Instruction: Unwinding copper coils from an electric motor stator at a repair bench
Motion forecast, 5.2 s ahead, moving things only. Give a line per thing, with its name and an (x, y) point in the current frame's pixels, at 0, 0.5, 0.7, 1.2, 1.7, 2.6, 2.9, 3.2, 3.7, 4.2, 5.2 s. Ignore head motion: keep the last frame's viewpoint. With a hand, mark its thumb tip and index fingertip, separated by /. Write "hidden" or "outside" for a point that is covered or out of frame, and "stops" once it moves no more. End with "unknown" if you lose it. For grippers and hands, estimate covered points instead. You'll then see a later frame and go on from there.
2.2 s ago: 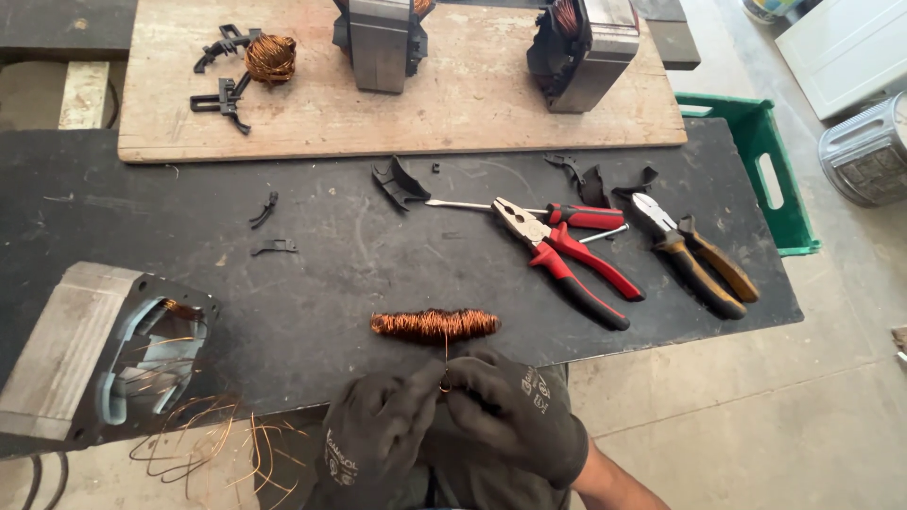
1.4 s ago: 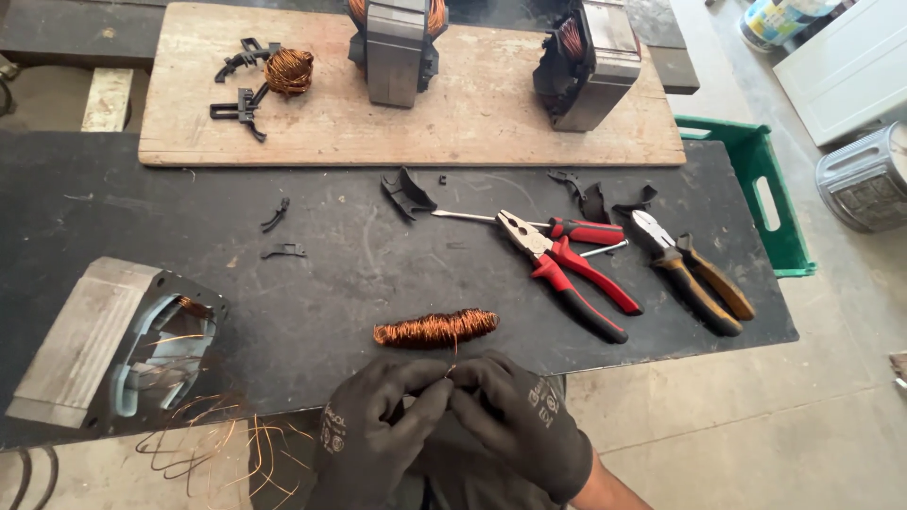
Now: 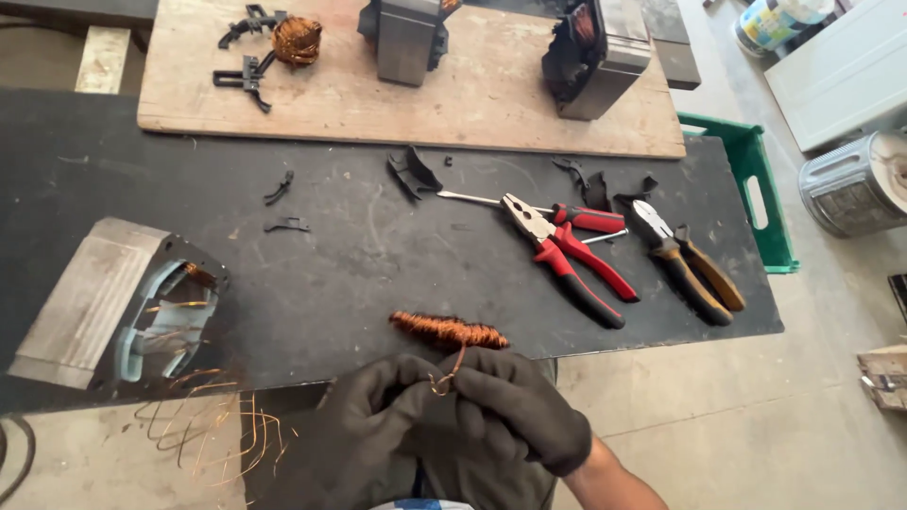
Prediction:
spindle-shaped copper wire bundle: (449, 331) (444, 334) (441, 330) (441, 328) (447, 320) (467, 442) outside (466, 504) outside outside outside
left hand: (429, 391)/(439, 389) (426, 391)/(454, 369) (419, 391)/(441, 379) (415, 383)/(418, 372) (404, 364)/(412, 362) (436, 450)/(443, 420) (400, 493)/(428, 470) outside/(443, 501) outside outside outside
right hand: (456, 376)/(445, 392) (429, 382)/(389, 364) (435, 374)/(416, 387) (441, 365)/(432, 367) (447, 379)/(426, 371) (517, 462)/(468, 421) outside outside/(454, 481) outside outside outside

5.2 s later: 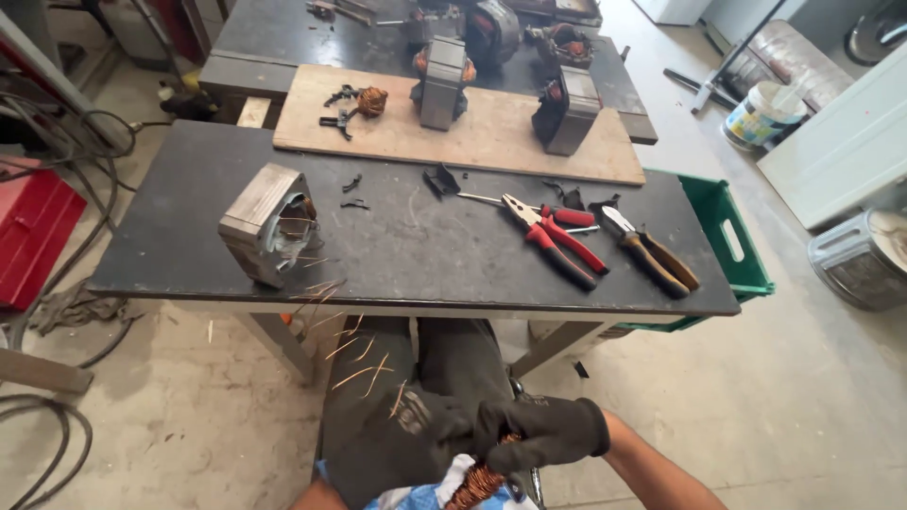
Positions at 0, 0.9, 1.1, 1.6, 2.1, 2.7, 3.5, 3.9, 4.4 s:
spindle-shaped copper wire bundle: (479, 482) (466, 349) (447, 425) (486, 441) (472, 373) (482, 380) (482, 314) (488, 312) (472, 311)
left hand: (461, 436)/(460, 433) (437, 398)/(433, 424) (449, 403)/(449, 406) (446, 401)/(451, 395) (448, 402)/(443, 415) (463, 392)/(461, 411) (448, 374)/(449, 397) (447, 353)/(456, 378) (463, 364)/(464, 387)
right hand: (494, 452)/(494, 452) (500, 363)/(495, 348) (509, 389)/(490, 380) (496, 407)/(494, 410) (501, 371)/(498, 360) (529, 355)/(510, 363) (516, 319)/(514, 318) (517, 321)/(520, 311) (508, 310)/(518, 325)

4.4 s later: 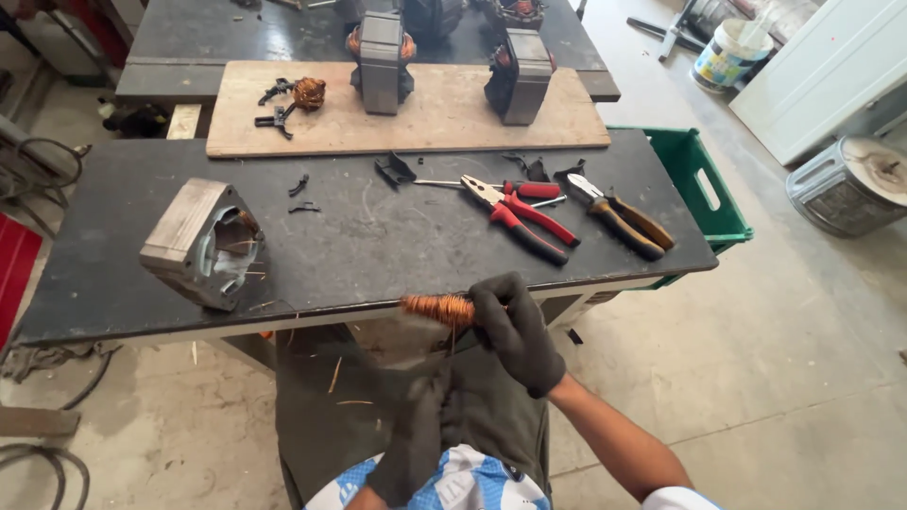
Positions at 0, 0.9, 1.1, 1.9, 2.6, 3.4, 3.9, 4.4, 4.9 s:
spindle-shaped copper wire bundle: (441, 307) (449, 339) (451, 420) (461, 407) (441, 340) (462, 388) (415, 310) (383, 256) (334, 243)
left hand: (444, 359)/(448, 384) (428, 351)/(445, 367) (412, 338)/(418, 355) (413, 348)/(430, 364) (417, 355)/(426, 371) (405, 335)/(420, 355) (383, 318)/(393, 335) (320, 257)/(339, 265) (256, 192)/(303, 193)
right hand: (477, 301)/(490, 315) (493, 320)/(488, 332) (464, 374)/(475, 377) (477, 360)/(468, 376) (471, 342)/(476, 340) (481, 373)/(484, 370) (445, 307)/(447, 304) (403, 246)/(413, 252) (358, 230)/(364, 260)

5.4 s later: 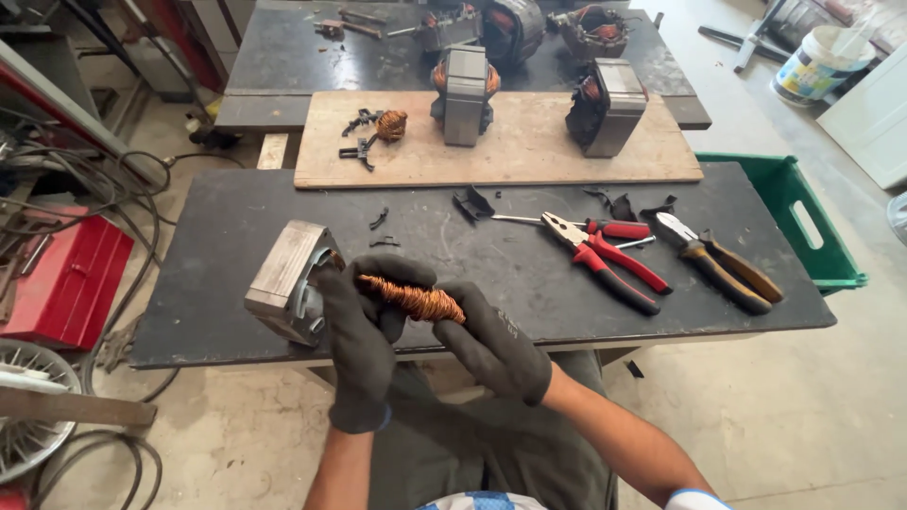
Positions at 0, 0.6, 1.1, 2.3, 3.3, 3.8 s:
spindle-shaped copper wire bundle: (415, 299) (399, 304) (401, 308) (380, 263) (392, 247) (398, 239)
left hand: (352, 246)/(411, 263) (338, 256)/(379, 277) (360, 268)/(378, 283) (357, 231)/(384, 260) (324, 230)/(377, 263) (356, 274)/(380, 267)
right hand: (444, 318)/(426, 295) (406, 320)/(414, 259) (395, 331)/(400, 265) (401, 272)/(386, 267) (399, 229)/(371, 210) (385, 247)/(382, 226)

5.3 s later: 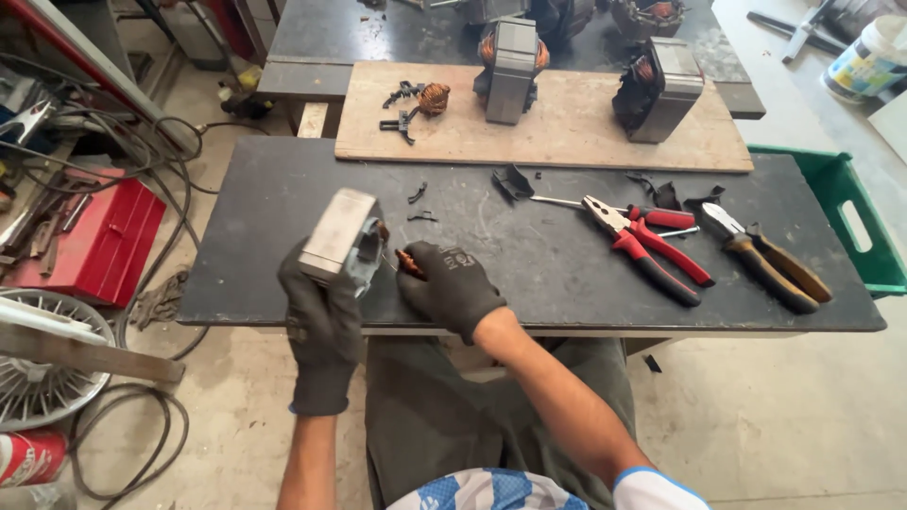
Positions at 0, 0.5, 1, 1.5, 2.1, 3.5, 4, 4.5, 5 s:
spindle-shaped copper wire bundle: (408, 261) (375, 269) (401, 275) (494, 227) (510, 210) stops
left hand: (328, 252)/(303, 241) (312, 226)/(312, 205) (327, 231)/(325, 222) (334, 241)/(312, 197) (345, 250)/(333, 228) (305, 226)/(306, 221) (317, 219)/(315, 211) (317, 212)/(313, 206) (314, 227)/(314, 218)
right hand: (394, 279)/(406, 266) (377, 287)/(379, 262) (386, 289)/(396, 269) (494, 247)/(490, 221) (403, 262)/(399, 239) (381, 247)/(380, 235) (383, 254)/(385, 237) (376, 232)/(383, 227) (383, 236)/(386, 224)

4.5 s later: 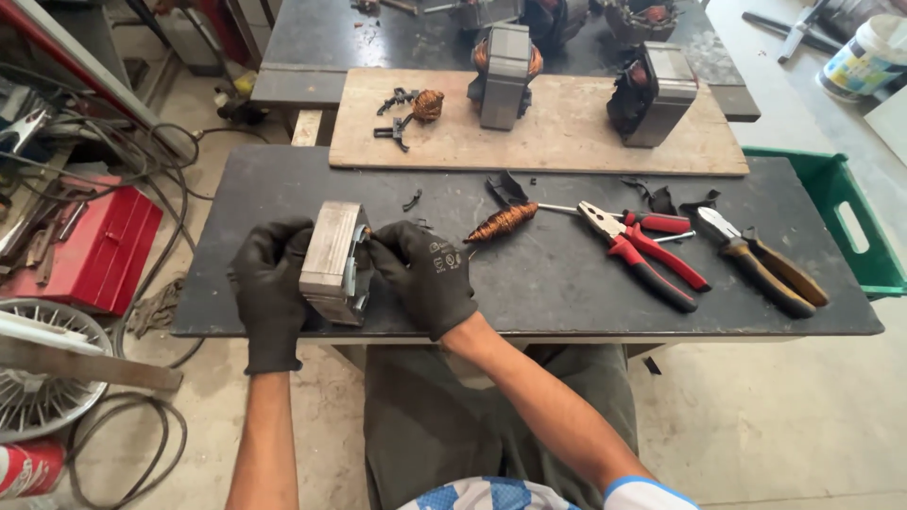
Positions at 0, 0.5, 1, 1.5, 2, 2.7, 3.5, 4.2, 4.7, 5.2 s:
left hand: (307, 224)/(303, 219) (304, 239)/(305, 231) (316, 250)/(313, 223) (328, 238)/(320, 225) (320, 249)/(306, 225) (309, 244)/(302, 235) (325, 246)/(321, 235) (308, 233)/(311, 223) (316, 255)/(314, 255) (328, 246)/(306, 211)
right hand: (366, 244)/(375, 239) (374, 248)/(377, 236) (372, 282)/(375, 261) (367, 246)/(376, 234) (366, 241)/(367, 223) (373, 271)/(383, 247) (365, 278)/(374, 269) (371, 273)/(373, 260) (367, 248)/(371, 223) (364, 276)/(365, 262)

